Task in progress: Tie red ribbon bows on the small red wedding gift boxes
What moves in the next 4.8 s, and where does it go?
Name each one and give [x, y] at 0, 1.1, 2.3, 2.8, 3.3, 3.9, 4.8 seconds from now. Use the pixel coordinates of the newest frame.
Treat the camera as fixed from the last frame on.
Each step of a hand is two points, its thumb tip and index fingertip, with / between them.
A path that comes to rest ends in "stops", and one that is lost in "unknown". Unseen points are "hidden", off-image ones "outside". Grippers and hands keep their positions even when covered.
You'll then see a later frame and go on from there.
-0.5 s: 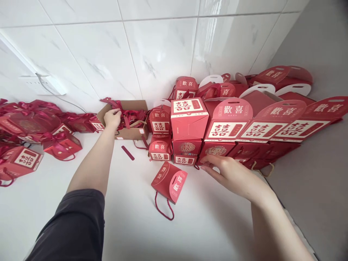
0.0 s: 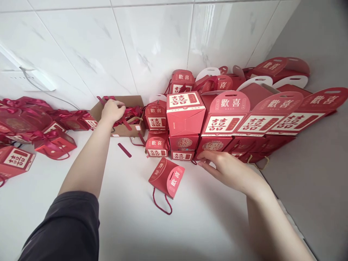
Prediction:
red satin ribbon: [123, 113] [174, 158] [184, 162] [158, 146] [188, 168] [179, 156] [188, 181]
left hand: [125, 110]/[123, 108] [173, 163]/[178, 170] [177, 169]/[178, 182] [152, 137]/[160, 134] [174, 162]/[176, 168] [174, 159]/[175, 166] [203, 215]/[218, 200]
right hand: [203, 163]/[199, 164] [185, 157]/[176, 154] [219, 143]/[209, 132] [184, 170]/[180, 174] [200, 162]/[200, 172] [194, 151]/[196, 157] unknown

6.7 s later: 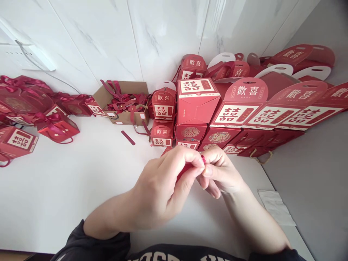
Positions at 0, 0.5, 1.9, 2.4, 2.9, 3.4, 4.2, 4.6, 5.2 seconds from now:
small red gift box with cord handle: [168, 152] [168, 152] [168, 152] [168, 152] [168, 152] [168, 152] [168, 152] [168, 152] [177, 170]
red satin ribbon: [196, 164] [198, 171] [184, 154] [191, 149] [193, 170] [188, 150] [186, 156] [189, 166] [190, 165]
left hand: [196, 171]/[207, 175] [204, 182]/[216, 187] [189, 148]/[182, 149] [186, 153]/[184, 154] [190, 159]/[183, 160] [173, 156]/[162, 156] [180, 158]/[175, 163] [179, 163]/[178, 160] [172, 162]/[177, 158]
right hand: [201, 169]/[202, 187] [215, 175]/[212, 192] [194, 149]/[189, 137] [202, 134]/[192, 137] [190, 148]/[187, 142] [209, 147]/[216, 143] [197, 158]/[190, 149] [189, 163]/[197, 173] [190, 159]/[198, 171]

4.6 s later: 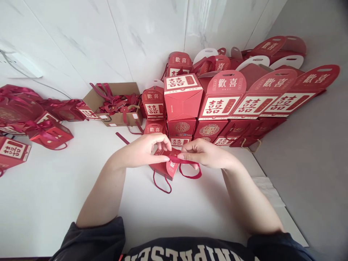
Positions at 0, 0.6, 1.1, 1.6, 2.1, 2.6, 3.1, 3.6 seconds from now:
red satin ribbon: [179, 159] [182, 159] [181, 160] [171, 156] [170, 159] stops
left hand: [170, 158]/[169, 155] [165, 158]/[170, 154] [168, 158]/[171, 158] [163, 144]/[164, 139] [156, 149]/[155, 153] [154, 150]/[153, 153] [155, 152]/[155, 154] [159, 150]/[159, 148]
right hand: [178, 157]/[188, 165] [180, 153]/[189, 164] [178, 156]/[187, 167] [173, 148]/[168, 151] [165, 149]/[166, 158] [163, 151]/[163, 158] [163, 150]/[162, 156] [162, 150]/[165, 159]

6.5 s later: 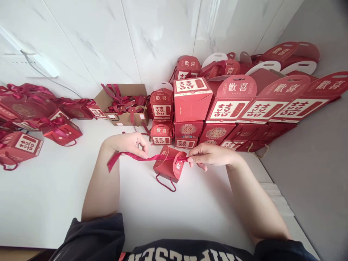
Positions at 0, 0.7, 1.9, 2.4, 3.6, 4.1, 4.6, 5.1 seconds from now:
small red gift box with cord handle: [170, 164] [168, 164] [179, 168] [179, 170] [179, 167] [182, 170] stops
red satin ribbon: [158, 157] [162, 154] [194, 134] [194, 138] [187, 130] [189, 137] [187, 142] [178, 154]
left hand: [148, 159]/[143, 159] [128, 142]/[126, 149] [197, 120]/[189, 117] [197, 126]/[188, 133] [176, 175]/[186, 155] [184, 171]/[187, 167] [185, 170]/[183, 170] [184, 169]/[182, 169]
right hand: [189, 160]/[193, 169] [209, 141]/[212, 146] [198, 115]/[193, 119] [196, 118]/[194, 125] [190, 116]/[188, 128] [195, 120]/[192, 131] [199, 152]/[195, 149] [182, 158]/[180, 159]

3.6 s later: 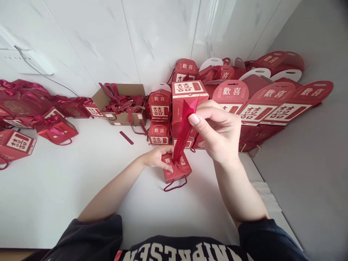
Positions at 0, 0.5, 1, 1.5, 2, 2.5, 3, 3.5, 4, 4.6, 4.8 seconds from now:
small red gift box with cord handle: [176, 167] [179, 170] [178, 170] [177, 171] [177, 171] [178, 168] [176, 173] stops
red satin ribbon: [184, 130] [186, 137] [184, 142] [175, 154] [188, 156] [170, 168] [171, 168] [171, 168] [169, 166] [170, 169] [172, 169]
left hand: [173, 174]/[183, 155] [180, 170]/[183, 167] [181, 169]/[180, 169] [181, 169]/[179, 168] [181, 161]/[176, 169] [182, 164]/[167, 167] [179, 172]/[173, 172] [174, 172]/[164, 177] [171, 169]/[170, 171] [172, 168]/[175, 169] [173, 171]/[175, 173]
right hand: [187, 117]/[185, 128] [192, 121]/[189, 131] [195, 152]/[191, 149] [178, 157]/[177, 158] [182, 164]/[182, 167] [150, 184]/[151, 189] [172, 161]/[171, 162] [174, 162]/[173, 162] [175, 169]/[181, 166] [179, 174]/[178, 168] [180, 168]/[184, 169]

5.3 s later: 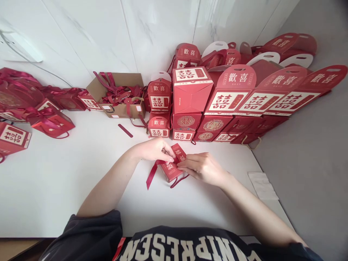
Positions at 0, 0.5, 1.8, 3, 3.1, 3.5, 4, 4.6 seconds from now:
small red gift box with cord handle: [173, 164] [174, 163] [175, 158] stops
left hand: [172, 162]/[177, 162] [174, 159]/[176, 162] [174, 151]/[174, 154] stops
right hand: [182, 169]/[179, 169] [180, 169]/[177, 162] [182, 151]/[177, 152] [181, 152]/[179, 154] [182, 151]/[179, 153] [182, 152]/[178, 152] [184, 151]/[181, 151] [184, 153]/[178, 149]

